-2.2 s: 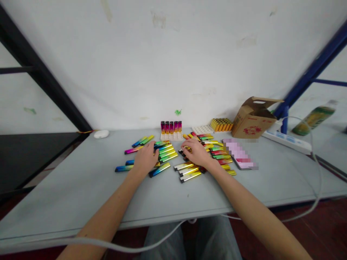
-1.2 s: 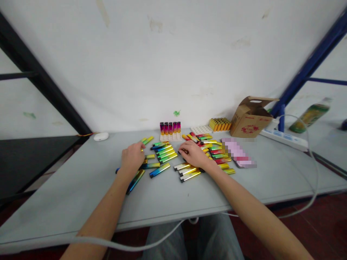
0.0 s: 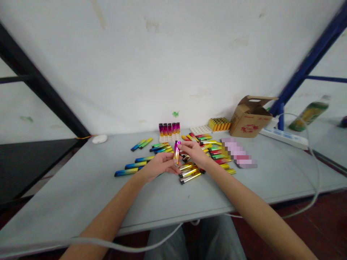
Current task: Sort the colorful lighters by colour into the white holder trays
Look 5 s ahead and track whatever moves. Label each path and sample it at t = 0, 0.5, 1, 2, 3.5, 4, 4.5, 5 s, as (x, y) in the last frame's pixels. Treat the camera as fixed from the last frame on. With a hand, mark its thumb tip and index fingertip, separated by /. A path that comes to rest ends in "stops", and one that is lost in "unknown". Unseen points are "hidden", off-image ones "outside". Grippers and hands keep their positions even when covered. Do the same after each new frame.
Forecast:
magenta and gold lighter: (177, 152) (175, 155) (174, 154) (174, 155) (166, 150) (161, 151) (160, 152) (158, 155)
left hand: (181, 161)/(182, 160) (175, 151)/(180, 157) (177, 153)/(180, 156) (180, 154)/(181, 156) (168, 148)/(172, 148) (168, 151)/(166, 148) (157, 141)/(165, 149) (157, 139)/(160, 159)
right hand: (177, 146)/(177, 150) (175, 150)/(174, 154) (177, 145)/(174, 148) (177, 147)/(175, 150) (180, 141)/(177, 144) (199, 131)/(184, 134) (193, 131)/(179, 139) (194, 132)/(180, 140)

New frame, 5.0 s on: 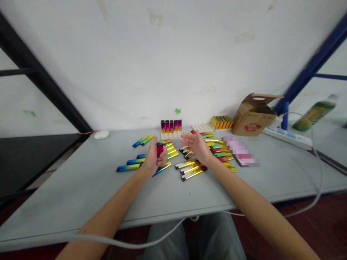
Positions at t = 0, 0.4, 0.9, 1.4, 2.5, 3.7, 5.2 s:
magenta and gold lighter: (160, 151) (157, 149) (159, 149) (160, 149) (161, 149) (164, 148) (183, 140)
left hand: (158, 135)/(161, 155) (157, 137)/(158, 152) (157, 140)/(161, 153) (157, 138)/(162, 153) (159, 142)/(162, 152) (163, 141)/(168, 147) (174, 148)/(173, 142)
right hand: (196, 129)/(182, 137) (197, 128)/(182, 138) (196, 129)/(182, 138) (196, 129)/(182, 138) (195, 129)/(181, 138) (194, 129)/(180, 140) (184, 139)/(182, 135)

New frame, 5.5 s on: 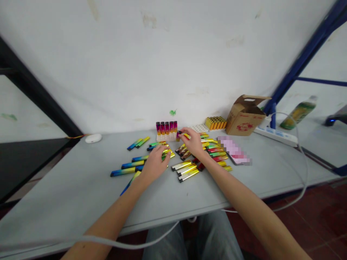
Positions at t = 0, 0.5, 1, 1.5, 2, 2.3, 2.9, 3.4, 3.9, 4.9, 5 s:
magenta and gold lighter: (178, 136) (175, 129) stops
left hand: (170, 152)/(171, 149) (168, 152)/(170, 152) (168, 152)/(169, 148) (166, 151)/(167, 149) (149, 149)/(152, 145) (151, 151)/(154, 148) (148, 130)/(155, 136) (114, 128)/(132, 136) (137, 137)/(141, 142) (154, 152)/(153, 148) (154, 152)/(154, 148)
right hand: (181, 135)/(179, 132) (176, 128)/(174, 125) (176, 128)/(172, 123) (180, 138)/(175, 127) (181, 147)/(176, 146) (185, 142)/(180, 141) (184, 143)/(180, 143) (180, 147)/(176, 148) (186, 140)/(182, 141) (185, 145)/(183, 144) (184, 147)/(182, 147)

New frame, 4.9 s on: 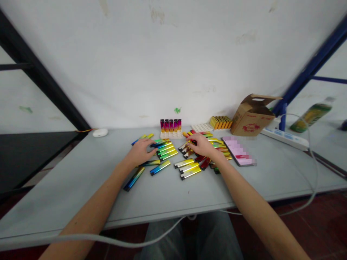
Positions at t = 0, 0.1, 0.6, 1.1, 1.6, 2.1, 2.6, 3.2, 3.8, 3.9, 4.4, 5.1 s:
blue and gold lighter: (165, 146) (165, 146) (165, 146) (165, 146) (165, 146) (165, 146) (165, 146) (165, 148) (173, 138) (183, 133) (197, 130) (187, 136)
left hand: (157, 149)/(156, 145) (157, 149)/(157, 145) (154, 146)/(156, 144) (152, 140)/(153, 139) (151, 143)/(151, 142) (140, 137)/(141, 139) (157, 149)/(157, 148) (159, 148)/(159, 149) (156, 146)/(156, 147) stops
right hand: (188, 143)/(186, 142) (187, 145)/(185, 145) (186, 147)/(184, 148) (174, 157)/(168, 152) (177, 152)/(176, 158) (178, 150)/(170, 145) (175, 150)/(173, 151) (170, 148)/(167, 145) (176, 140)/(172, 138) (182, 131)/(181, 131) (193, 126)/(191, 126) (183, 131)/(179, 134)

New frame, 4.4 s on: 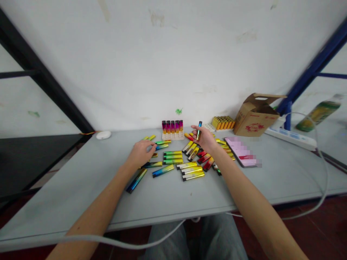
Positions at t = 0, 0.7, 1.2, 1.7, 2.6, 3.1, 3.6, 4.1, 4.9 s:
blue and gold lighter: (199, 131) (188, 138) (182, 139) (171, 142) (167, 145) (168, 146) (140, 131) (123, 135) (140, 140)
left hand: (156, 145)/(156, 148) (157, 146)/(157, 148) (158, 146)/(158, 149) (171, 152)/(172, 150) (168, 151)/(165, 154) (170, 153)/(165, 157) (147, 133)/(144, 134) (122, 124)/(128, 130) (136, 128)/(143, 145)
right hand: (195, 127)/(193, 126) (184, 132)/(181, 135) (181, 134)/(177, 138) (171, 141)/(165, 137) (173, 141)/(169, 142) (173, 142)/(168, 143) (180, 140)/(178, 139) (176, 146)/(177, 141) (186, 140)/(184, 139)

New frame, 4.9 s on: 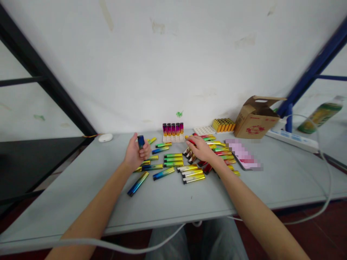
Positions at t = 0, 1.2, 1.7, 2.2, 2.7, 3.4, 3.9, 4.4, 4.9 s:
blue and gold lighter: (142, 143) (155, 149) (154, 149) (153, 150) (153, 149) (160, 147) (167, 149) (171, 149) (188, 132)
left hand: (138, 131)/(144, 148) (154, 138)/(158, 153) (153, 138)/(158, 152) (153, 142)/(154, 155) (153, 142)/(154, 154) (163, 146)/(162, 146) (174, 153)/(174, 153) (177, 156)/(176, 159) (166, 154)/(167, 157)
right hand: (187, 142)/(185, 141) (193, 149)/(185, 140) (190, 150)/(184, 145) (188, 150)/(184, 149) (188, 150)/(184, 149) (187, 148)/(184, 144) (175, 148)/(170, 140) (174, 144)/(175, 141) (190, 128)/(190, 127)

